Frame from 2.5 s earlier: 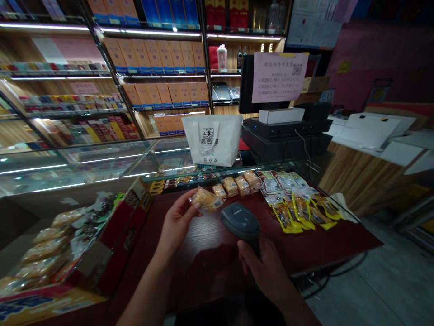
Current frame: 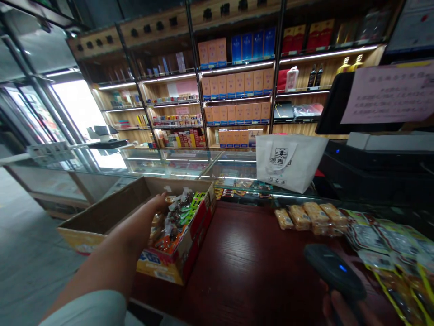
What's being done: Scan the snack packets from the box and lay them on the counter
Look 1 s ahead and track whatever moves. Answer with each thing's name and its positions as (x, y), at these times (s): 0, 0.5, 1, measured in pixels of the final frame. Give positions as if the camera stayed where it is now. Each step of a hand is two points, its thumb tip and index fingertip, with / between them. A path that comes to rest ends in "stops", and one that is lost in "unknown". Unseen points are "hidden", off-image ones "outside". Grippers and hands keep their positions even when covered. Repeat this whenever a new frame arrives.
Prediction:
handheld barcode scanner: hidden (339, 272) (357, 274)
clear-wrapped golden snack packet: hidden (167, 182) (271, 215)
left hand: (174, 204)/(168, 196) (176, 184)/(164, 181) (268, 218)/(264, 207)

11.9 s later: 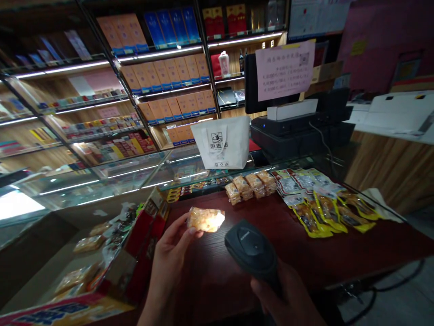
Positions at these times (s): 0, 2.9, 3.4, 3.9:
clear-wrapped golden snack packet: (206, 219) (220, 201) stops
clear-wrapped golden snack packet: (88, 244) hidden (174, 213) (214, 213)

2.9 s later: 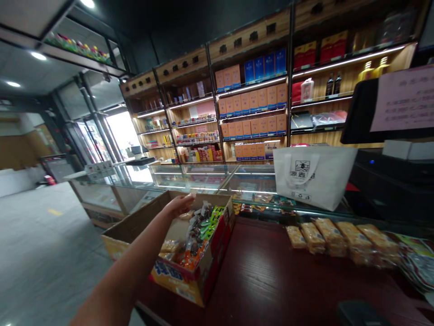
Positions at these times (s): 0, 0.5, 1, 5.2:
clear-wrapped golden snack packet: hidden (264, 226) (314, 249) (295, 224)
clear-wrapped golden snack packet: (197, 212) (197, 212) (197, 212) (209, 189)

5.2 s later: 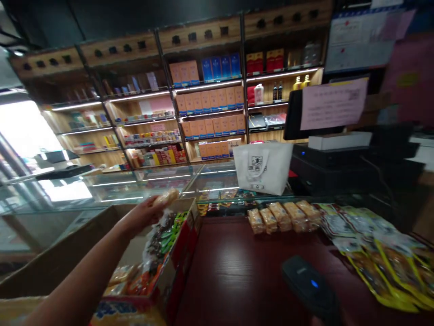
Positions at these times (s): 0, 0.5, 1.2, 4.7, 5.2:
handheld barcode scanner: hidden (338, 290) (318, 296) hidden (327, 290)
clear-wrapped golden snack packet: (167, 198) (259, 237) (269, 249) (270, 208) (270, 208)
clear-wrapped golden snack packet: (122, 274) (122, 274) (122, 274) hidden (241, 224)
left hand: (175, 200)/(176, 199) (258, 243)/(254, 230) (261, 249)/(251, 239) unknown

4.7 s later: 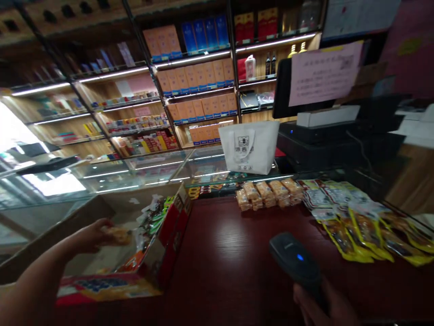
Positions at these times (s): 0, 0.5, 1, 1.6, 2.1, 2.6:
handheld barcode scanner: hidden (295, 255) (296, 262) (285, 259) (288, 254) hidden
clear-wrapped golden snack packet: hidden (217, 206) (251, 218) (246, 218) (247, 216) (239, 189)

